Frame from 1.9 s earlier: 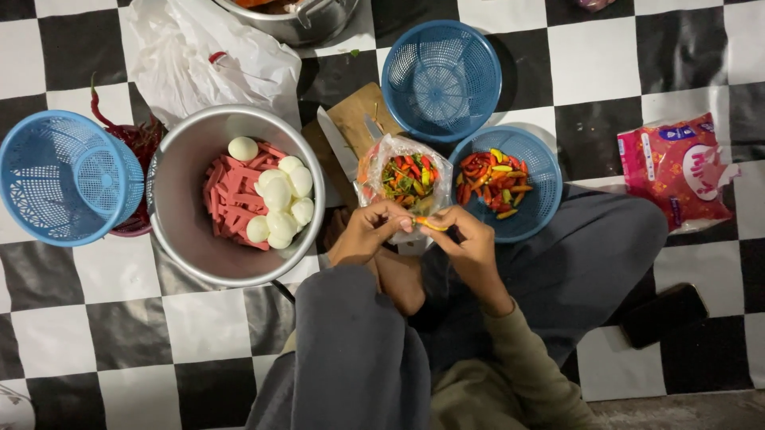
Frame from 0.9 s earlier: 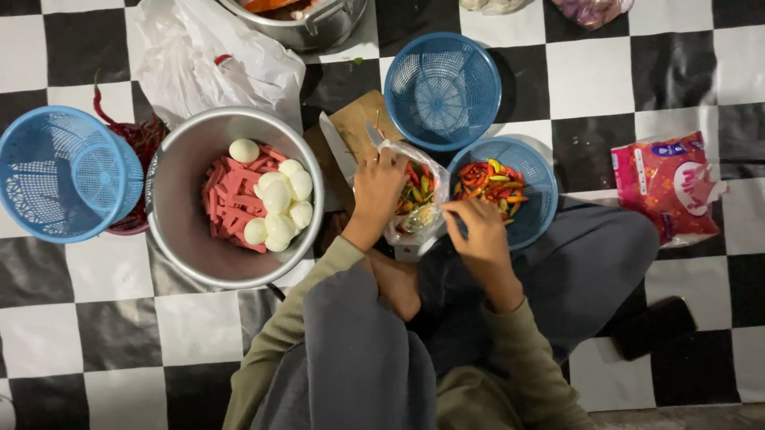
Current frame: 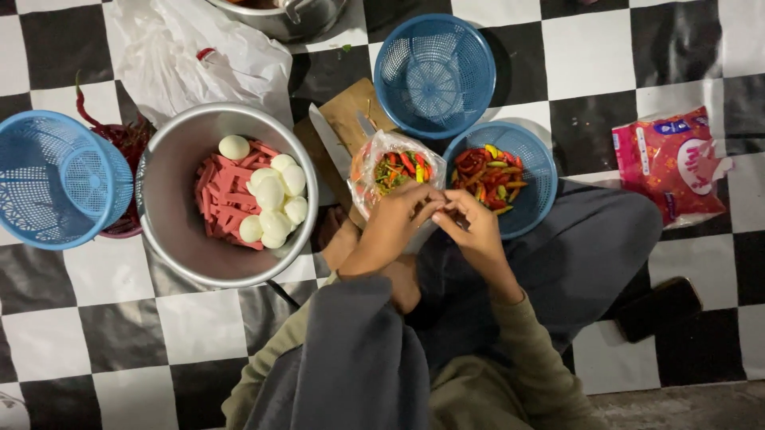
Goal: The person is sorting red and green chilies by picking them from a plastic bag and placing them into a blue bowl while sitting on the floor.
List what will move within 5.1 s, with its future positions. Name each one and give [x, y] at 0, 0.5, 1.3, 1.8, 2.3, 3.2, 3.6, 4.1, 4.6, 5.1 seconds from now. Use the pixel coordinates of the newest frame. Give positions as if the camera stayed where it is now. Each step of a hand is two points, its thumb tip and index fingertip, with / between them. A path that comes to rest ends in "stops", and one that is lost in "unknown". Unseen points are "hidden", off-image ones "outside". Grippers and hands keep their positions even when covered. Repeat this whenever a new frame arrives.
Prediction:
small red chili: [435, 204] [453, 211] hidden hidden hidden hidden hidden hidden hidden hidden
small red chili: hidden hidden hidden hidden hidden [437, 206] [494, 183] hidden hidden hidden
left hand: [444, 205]/[439, 205] [444, 221]/[439, 215] [446, 260]/[459, 254] [407, 181]/[397, 176] [399, 143]/[397, 138] [426, 214]/[424, 211] [418, 192]/[422, 190] [423, 198]/[422, 187] [424, 203]/[432, 201] [420, 204]/[431, 200]
right hand: [432, 215]/[440, 197] [456, 210]/[457, 199] [466, 243]/[455, 237] [496, 212]/[494, 191] [472, 222]/[464, 200] [447, 195]/[434, 195] [476, 187]/[490, 169] [440, 202]/[437, 191] [443, 200]/[437, 196] [441, 204]/[436, 202]

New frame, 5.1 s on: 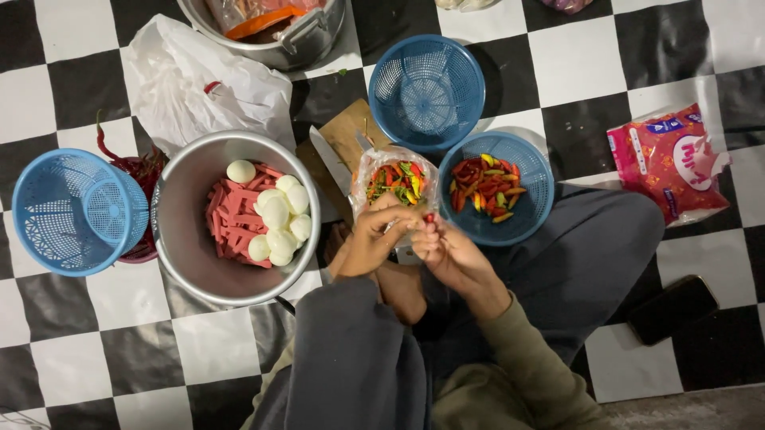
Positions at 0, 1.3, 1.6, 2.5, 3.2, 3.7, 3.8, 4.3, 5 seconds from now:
clear plastic bag of chilies: [396, 185] [385, 201] [386, 205] [388, 191] [390, 188] [381, 197] [380, 196] [391, 192] [391, 192]
plump yellow-green chili: hidden hidden hidden hidden hidden hidden hidden [365, 171] [407, 172]
slim yellow chili: hidden hidden hidden hidden hidden [405, 188] [404, 188] [403, 172] [418, 183]
left hand: [413, 221]/[423, 216] [384, 222]/[351, 188] [391, 236]/[350, 189] [406, 210]/[363, 163] [367, 175]/[362, 171] [371, 195]/[365, 190] [375, 189]/[366, 188] [350, 183]/[358, 181] [396, 187]/[399, 182]
right hand: [435, 220]/[430, 218] [428, 228]/[421, 203] [421, 224]/[416, 195] [392, 232]/[432, 171] [433, 217]/[441, 160] [397, 198]/[403, 184] [397, 194]/[405, 186] [405, 182]/[405, 173] [408, 189]/[415, 178]

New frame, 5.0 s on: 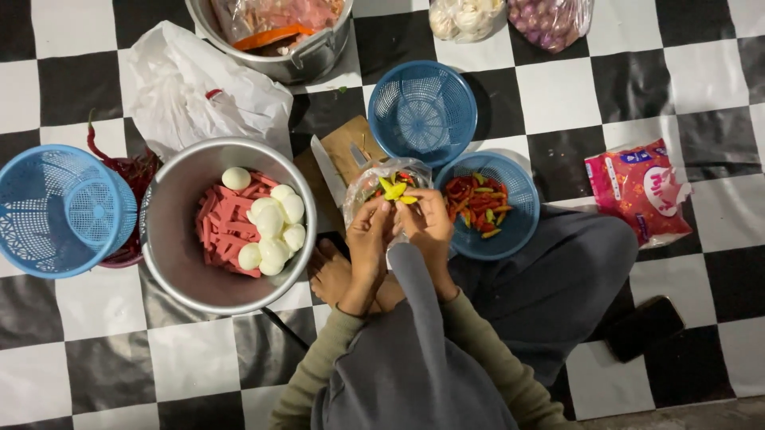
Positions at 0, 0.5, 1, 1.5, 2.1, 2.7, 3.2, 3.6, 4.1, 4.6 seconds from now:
plump yellow-green chili: [394, 191] [403, 197] [403, 199] [404, 197] [421, 210] [424, 216] [433, 221] [450, 234] [481, 212] hidden
slim yellow chili: [408, 199] [414, 209] [416, 213] [411, 212] [437, 213] [447, 225] hidden hidden hidden hidden
left hand: [384, 205]/[386, 201] [400, 215]/[399, 208] [405, 221]/[404, 217] [404, 219]/[410, 213] [415, 222]/[416, 229] [417, 226]/[409, 235] [424, 225]/[414, 238] [416, 258]/[417, 262] [371, 205]/[369, 197] [388, 200]/[374, 192]
right hand: [398, 205]/[405, 195] [407, 210]/[410, 201] [409, 215]/[413, 207] [403, 220]/[411, 206] [448, 199]/[439, 206] [424, 228]/[435, 221] [444, 223]/[450, 203] [456, 216]/[441, 232] [484, 222]/[489, 199] [470, 224]/[465, 212]

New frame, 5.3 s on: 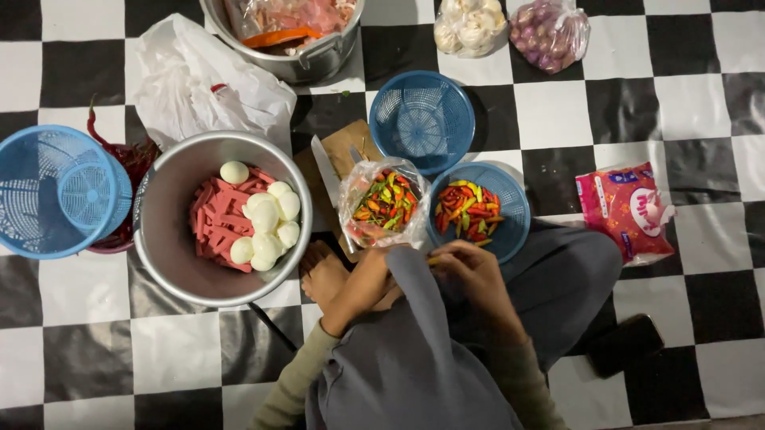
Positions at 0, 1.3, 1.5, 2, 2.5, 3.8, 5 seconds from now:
small yellow chili: hidden hidden [415, 241] [441, 243] hidden hidden hidden
small light green chili: hidden hidden hidden hidden hidden [416, 238] [460, 220]
left hand: [410, 268]/[415, 258] [408, 226]/[386, 211] [409, 247]/[405, 253] [408, 267]/[422, 254] [400, 281]/[420, 270] [409, 251]/[409, 242] [394, 236]/[399, 224]
right hand: [439, 255]/[433, 253] [419, 221]/[412, 219] [418, 242]/[415, 236] [444, 248]/[449, 251] [410, 225]/[407, 219] [420, 238]/[426, 238] [454, 226]/[461, 217]

